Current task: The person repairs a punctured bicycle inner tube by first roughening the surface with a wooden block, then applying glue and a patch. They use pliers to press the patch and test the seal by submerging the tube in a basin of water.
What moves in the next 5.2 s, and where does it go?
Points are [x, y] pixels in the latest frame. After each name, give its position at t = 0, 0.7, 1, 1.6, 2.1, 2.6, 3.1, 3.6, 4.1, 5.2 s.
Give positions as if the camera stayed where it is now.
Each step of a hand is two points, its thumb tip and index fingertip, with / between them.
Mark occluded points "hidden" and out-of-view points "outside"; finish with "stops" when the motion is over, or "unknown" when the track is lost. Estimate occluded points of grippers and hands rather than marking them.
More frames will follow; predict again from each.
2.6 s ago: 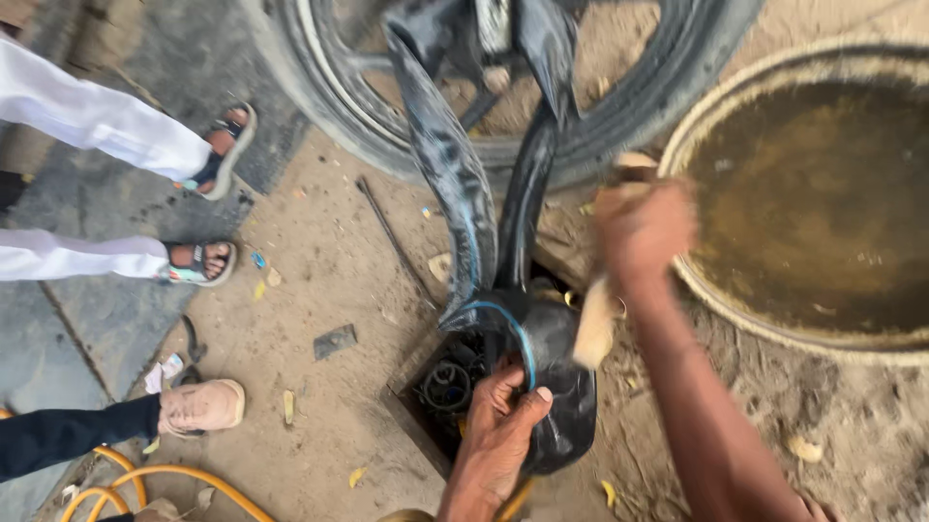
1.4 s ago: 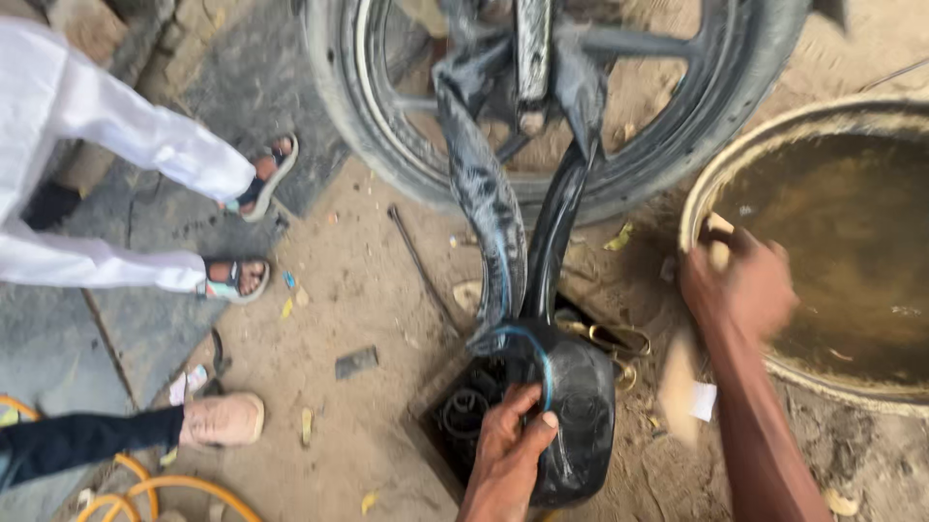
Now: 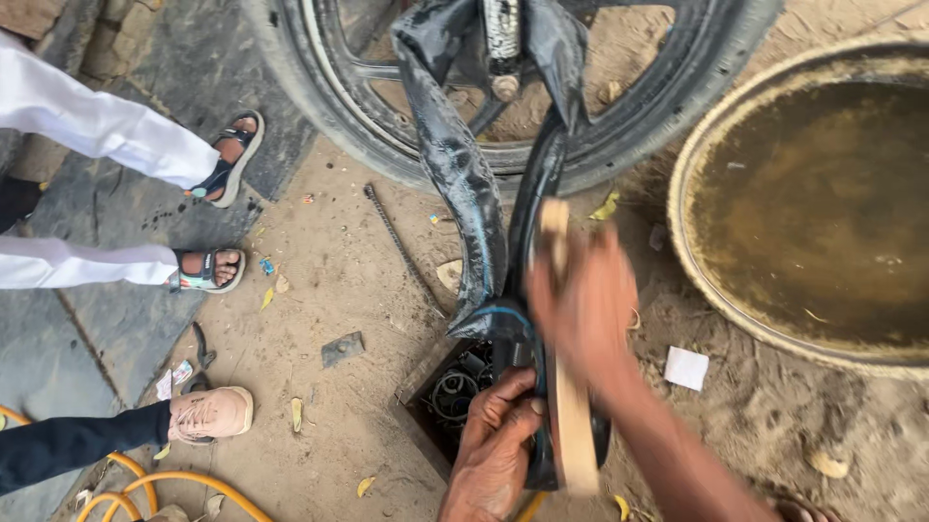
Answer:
black rubber inner tube with blue stripe: [511, 322] [532, 333] [509, 325] [515, 328] [516, 330] [533, 339] [532, 330] [521, 305] [519, 307] [544, 338]
long wooden sanding block: [566, 348] [668, 282] [572, 397] [564, 340] [574, 349] [688, 386] [601, 318] [679, 383] hidden [689, 382]
left hand: [543, 408]/[551, 377] [537, 389]/[537, 371] [541, 406]/[550, 387] [544, 416]/[555, 395] [534, 417]/[545, 387] [552, 412]/[554, 377] [544, 382]/[547, 359] [536, 344]/[553, 312] [530, 362]/[544, 339] [538, 415]/[559, 377]
right hand: [558, 280]/[573, 257] [662, 202]/[667, 210] [553, 345]/[562, 318] [554, 266]/[566, 244] [561, 279]/[571, 260] [674, 292]/[694, 274] [598, 254]/[613, 228] [703, 361]/[650, 329] unknown

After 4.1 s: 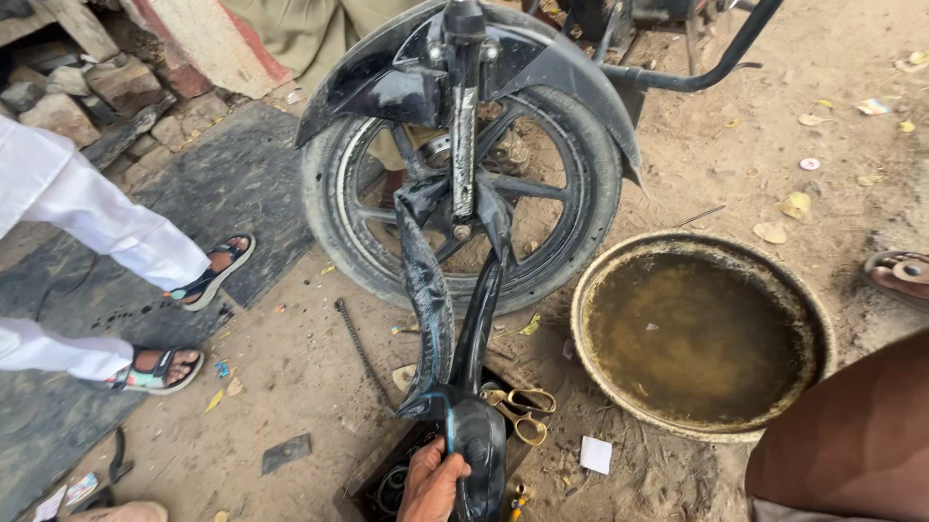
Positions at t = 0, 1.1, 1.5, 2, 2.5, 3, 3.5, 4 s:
black rubber inner tube with blue stripe: [459, 410] [477, 426] [460, 428] [464, 440] [467, 436] [459, 418] [453, 416] [453, 413]
long wooden sanding block: hidden [582, 454] [509, 471] [513, 473] [527, 463] [504, 469] [496, 469] [501, 483]
left hand: [466, 462]/[478, 441] [471, 493]/[489, 462] outside/[478, 487] outside/[487, 510] outside/[496, 509] [489, 505]/[504, 471] [481, 504]/[486, 457] [489, 494]/[496, 461]
right hand: [884, 134]/[872, 43] [568, 368]/[577, 367] [502, 448]/[510, 423] [511, 462]/[516, 430] [509, 441]/[516, 410] [502, 464]/[506, 432] [491, 471]/[494, 435] [497, 491]/[502, 456]

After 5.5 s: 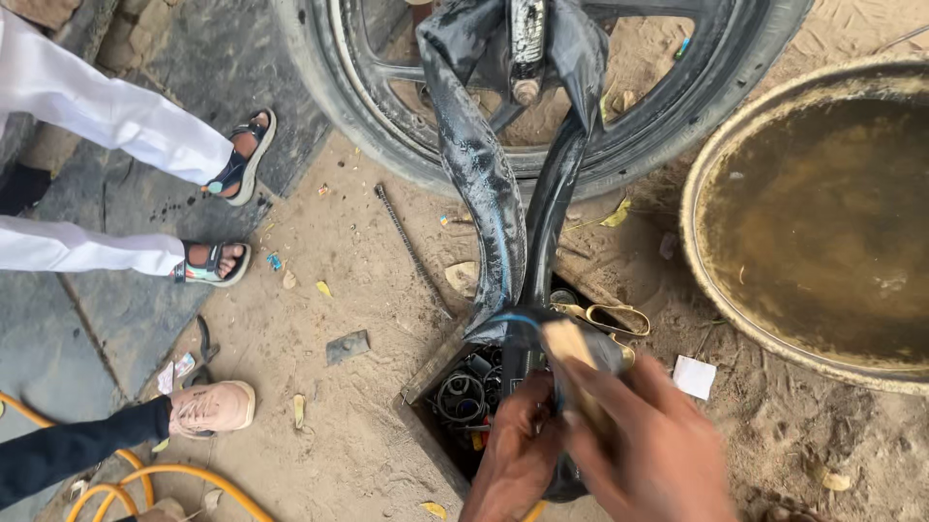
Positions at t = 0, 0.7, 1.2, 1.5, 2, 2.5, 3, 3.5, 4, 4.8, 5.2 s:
black rubber inner tube with blue stripe: [523, 325] [488, 334] [502, 325] [498, 320] [508, 331] [525, 352] [531, 360] [539, 339] [530, 327] [551, 339] [547, 337]
long wooden sanding block: [592, 399] [582, 341] [585, 353] [585, 353] [585, 353] [585, 353] [585, 353] [611, 380] [587, 384] [734, 369] [686, 286]
left hand: [562, 428]/[571, 396] [445, 382]/[447, 349] [473, 382]/[465, 334] [464, 381]/[458, 334] [477, 389]/[465, 333] [496, 411]/[495, 365] [505, 449]/[530, 411] [543, 414]/[563, 382] [558, 437]/[582, 392] [553, 416]/[570, 374] [555, 411]/[570, 366]
right hand: [596, 413]/[591, 370] [563, 293]/[581, 261] unknown

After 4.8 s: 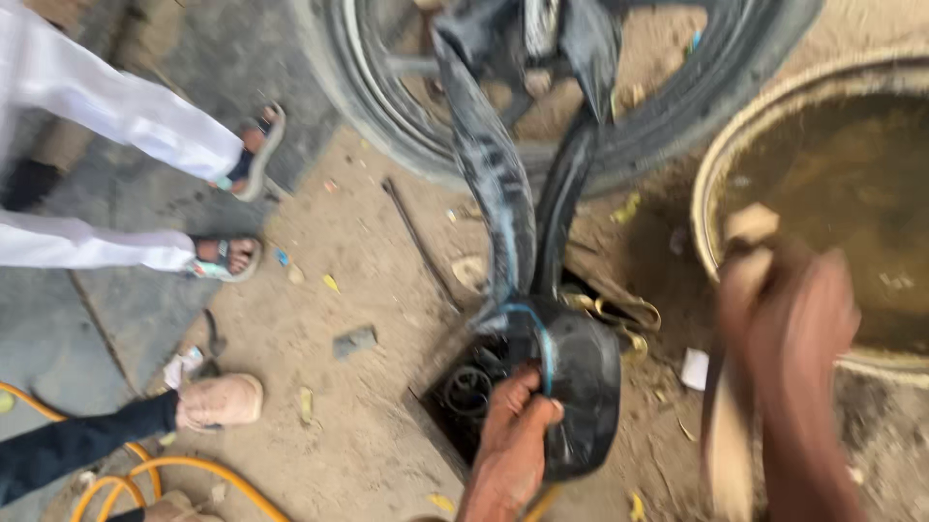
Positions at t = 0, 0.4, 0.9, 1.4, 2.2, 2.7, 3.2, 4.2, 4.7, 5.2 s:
black rubber inner tube with blue stripe: [555, 334] [551, 331] [551, 327] [555, 329] [527, 318] [528, 318] [522, 312] [529, 317] [532, 322] [546, 332]
long wooden sanding block: [737, 362] [691, 281] [688, 287] [673, 278] [587, 389] [581, 379] [577, 381] [593, 392] [611, 391] [657, 384]
left hand: [556, 410]/[573, 368] [558, 405]/[573, 360] [562, 395]/[572, 358] [562, 399]/[567, 375] [558, 430]/[577, 391] [566, 415]/[582, 392] [551, 424]/[571, 383] [541, 407]/[554, 378] [548, 409]/[565, 379] [552, 417]/[563, 361]
right hand: [735, 258]/[743, 256] [695, 195]/[721, 190] [683, 206]/[711, 196] [687, 191]/[701, 197] [570, 358]/[578, 324] [568, 377]/[575, 340] [572, 383]/[577, 354] [594, 416]/[590, 360] [603, 388]/[611, 348] [649, 379]/[664, 357]

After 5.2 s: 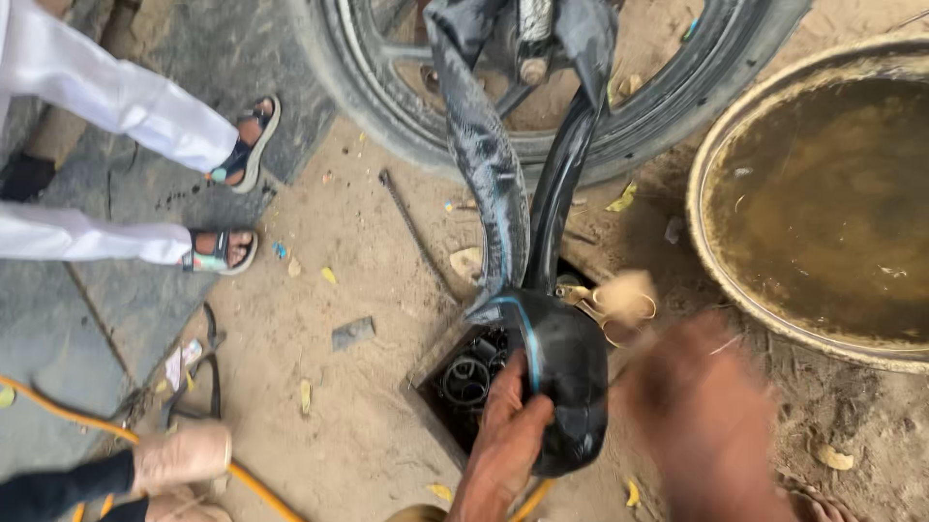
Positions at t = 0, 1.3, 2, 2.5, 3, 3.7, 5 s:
black rubber inner tube with blue stripe: [540, 322] [328, 340] [500, 330] [487, 327] [524, 316] [535, 315] [556, 302]
long wooden sanding block: [646, 370] [592, 352] stops
small red and yellow glue tube: hidden [480, 432] hidden hidden [611, 284] [589, 325] [588, 329]
left hand: [546, 404]/[557, 350] [309, 400]/[288, 360] [491, 397]/[505, 344] [487, 386]/[497, 343] [550, 392]/[524, 322] [550, 387]/[544, 321] [578, 370]/[552, 301]
right hand: [641, 367]/[656, 345] [574, 310]/[571, 268] [479, 401]/[487, 367] [535, 349]/[538, 338] [614, 275]/[606, 273] [600, 314]/[581, 293] [603, 317]/[591, 299]

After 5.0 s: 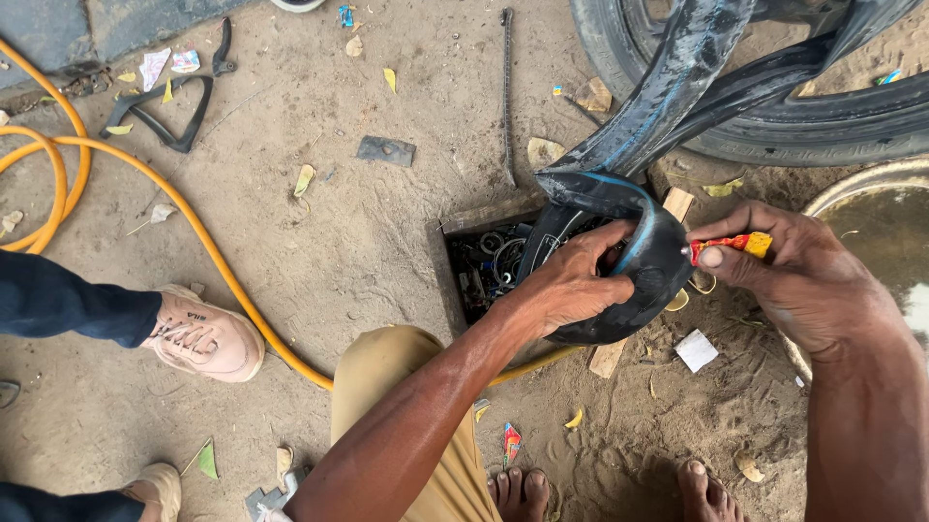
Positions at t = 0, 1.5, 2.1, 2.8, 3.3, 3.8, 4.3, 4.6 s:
black rubber inner tube with blue stripe: [639, 225] [636, 216] [598, 215] [605, 213] [608, 211] [616, 209] stops
small red and yellow glue tube: [729, 248] [710, 254] hidden hidden hidden hidden hidden hidden
left hand: [625, 292]/[626, 224] [627, 279]/[650, 226] [570, 264]/[575, 250] [576, 282]/[593, 268] [581, 278]/[594, 266] [594, 274]/[611, 256] stops
right hand: [698, 257]/[692, 236] [706, 274]/[688, 256] [687, 256]/[682, 262] [663, 281]/[646, 245] [643, 286]/[621, 257] [624, 286]/[617, 259] [623, 280]/[616, 252] [619, 287]/[614, 253]

